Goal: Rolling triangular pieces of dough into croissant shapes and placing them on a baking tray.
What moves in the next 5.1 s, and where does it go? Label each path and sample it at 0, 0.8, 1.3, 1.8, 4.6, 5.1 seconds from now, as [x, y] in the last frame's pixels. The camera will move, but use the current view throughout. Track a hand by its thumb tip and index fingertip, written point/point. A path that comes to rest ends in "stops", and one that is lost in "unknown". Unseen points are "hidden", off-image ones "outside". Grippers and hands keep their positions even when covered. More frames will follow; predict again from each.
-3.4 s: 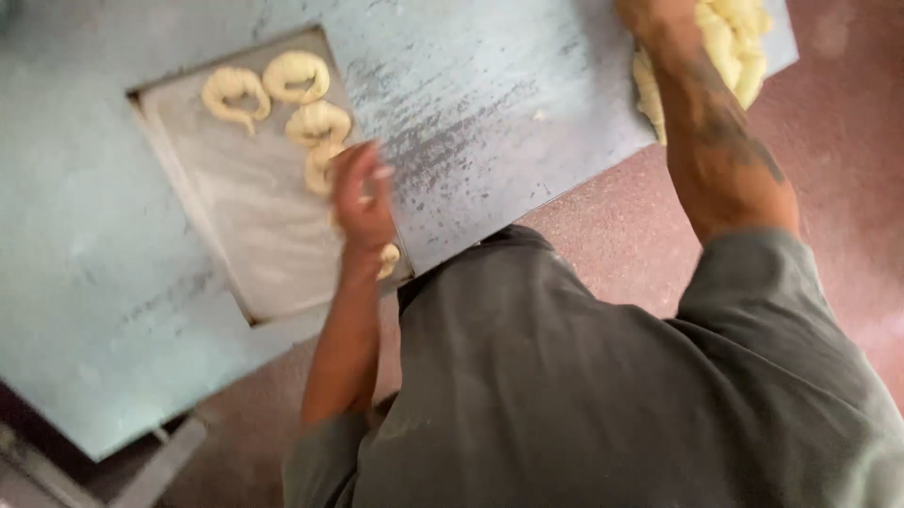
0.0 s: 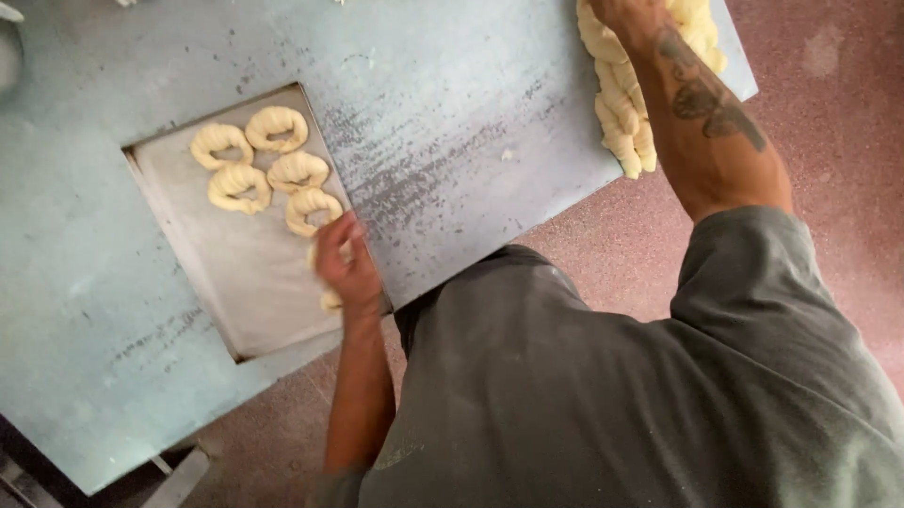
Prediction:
rolled croissant dough: hidden [469, 163] [461, 163] [399, 198] [252, 236] [252, 236]
rolled croissant dough: hidden hidden hidden hidden [521, 82] [444, 175]
left hand: [361, 232]/[349, 215] [449, 196]/[440, 166] [481, 203]/[419, 156] [329, 213]/[347, 199] [409, 214]/[389, 188] [408, 190]/[408, 172]

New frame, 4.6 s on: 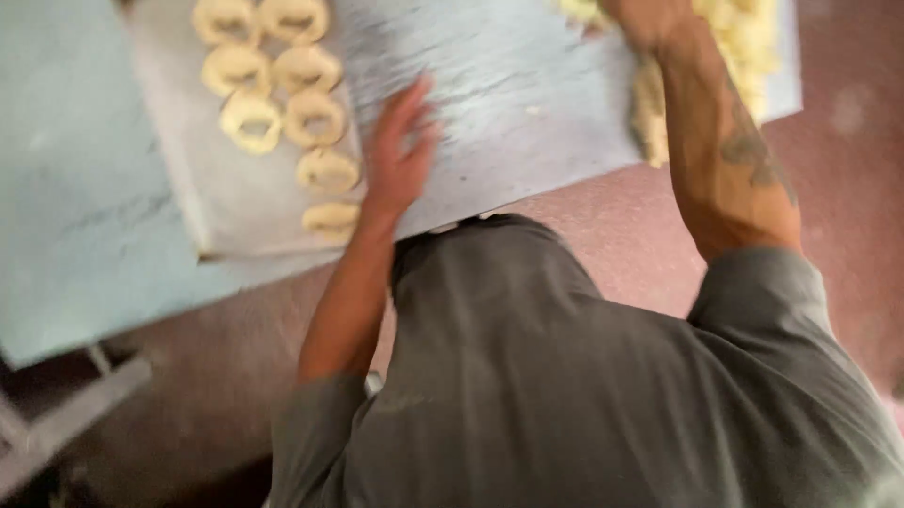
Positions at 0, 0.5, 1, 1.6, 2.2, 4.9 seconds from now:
rolled croissant dough: [583, 13] [473, 103] [479, 54] [389, 139] [284, 231] [265, 165]
left hand: [429, 127]/[416, 89] [430, 112]/[436, 90] [486, 86]/[427, 23] [319, 142]/[331, 124] [205, 232]/[212, 222] [300, 212]/[264, 181]
right hand: [572, 1]/[566, 13] [517, 96]/[511, 69] [479, 105]/[508, 24] [456, 132]/[449, 128] [340, 217]/[338, 212] unknown

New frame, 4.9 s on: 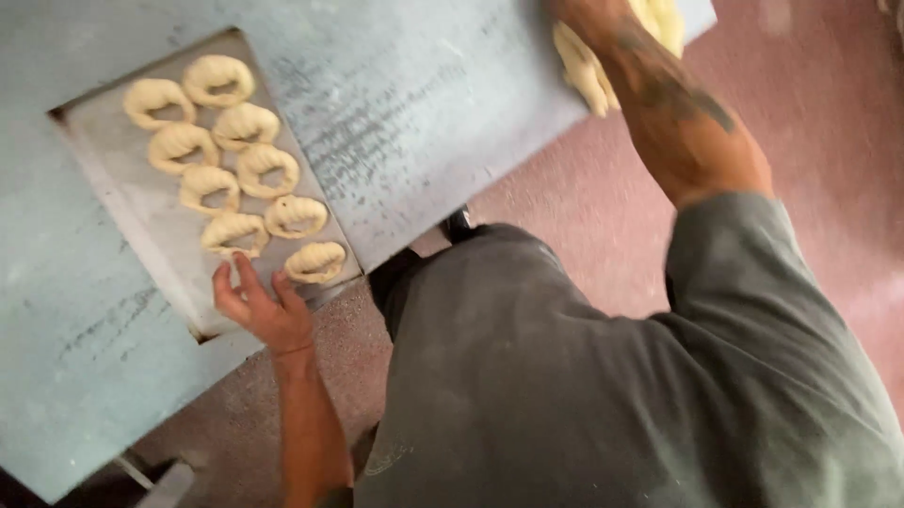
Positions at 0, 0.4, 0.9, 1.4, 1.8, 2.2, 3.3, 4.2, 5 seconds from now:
rolled croissant dough: hidden [444, 121] [452, 124] [453, 125] [439, 149] [309, 296] [266, 277] [257, 272] [233, 317]
left hand: [285, 265]/[240, 246] [420, 145]/[398, 116] [455, 160]/[424, 117] [476, 175]/[410, 121] [402, 176]/[389, 146] [254, 331]/[255, 310] [268, 291]/[268, 286] [310, 309]/[290, 290] [290, 342]/[276, 323]

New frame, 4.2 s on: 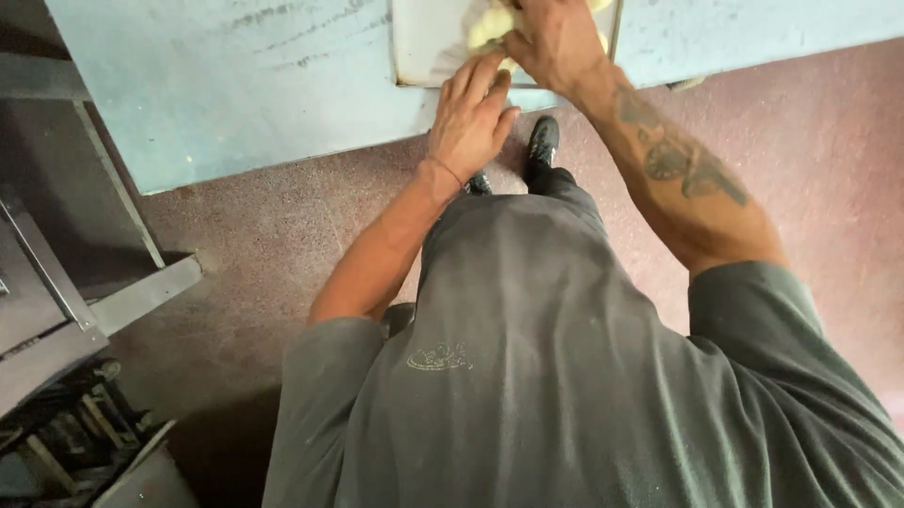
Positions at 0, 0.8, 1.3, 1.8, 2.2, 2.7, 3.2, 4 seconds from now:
rolled croissant dough: [492, 28] [492, 43] outside stops
left hand: [516, 106]/[504, 74] [476, 132]/[477, 102] [596, 52]/[584, 24] [770, 11]/outside [770, 25]/[766, 7] outside unknown
right hand: [507, 29]/[516, 18] [501, 58]/[492, 22] unknown

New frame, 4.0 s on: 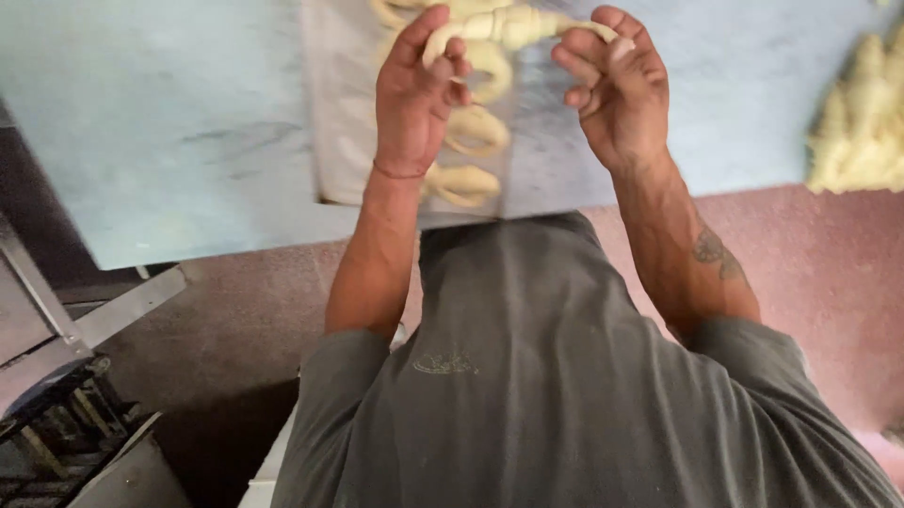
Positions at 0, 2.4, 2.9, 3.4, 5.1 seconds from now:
rolled croissant dough: [511, 25] outside stops
rolled croissant dough: hidden hidden [673, 104] [675, 72] hidden
left hand: [439, 61]/[442, 25] [577, 120]/[593, 91] [630, 134]/[646, 94] [646, 108]/[629, 31] [337, 35]/[341, 0]

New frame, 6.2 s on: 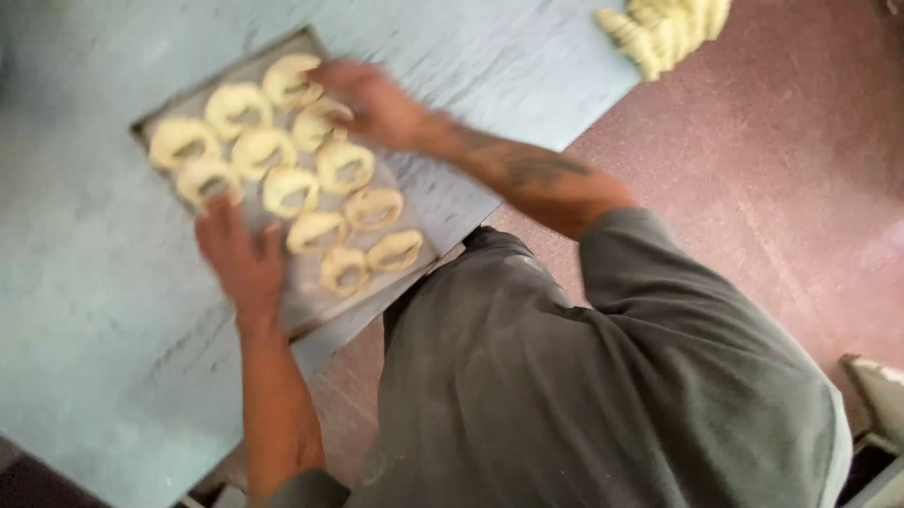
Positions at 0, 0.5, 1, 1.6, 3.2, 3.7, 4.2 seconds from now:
rolled croissant dough: [208, 183] [242, 174] [242, 174] [242, 174] [242, 174] [242, 174] hidden
rolled croissant dough: hidden hidden hidden [513, 93] [497, 93] [490, 90] [483, 87]
left hand: [265, 231]/[224, 206] [303, 221]/[282, 208] [497, 119]/[486, 92] [524, 121]/[497, 88] unknown

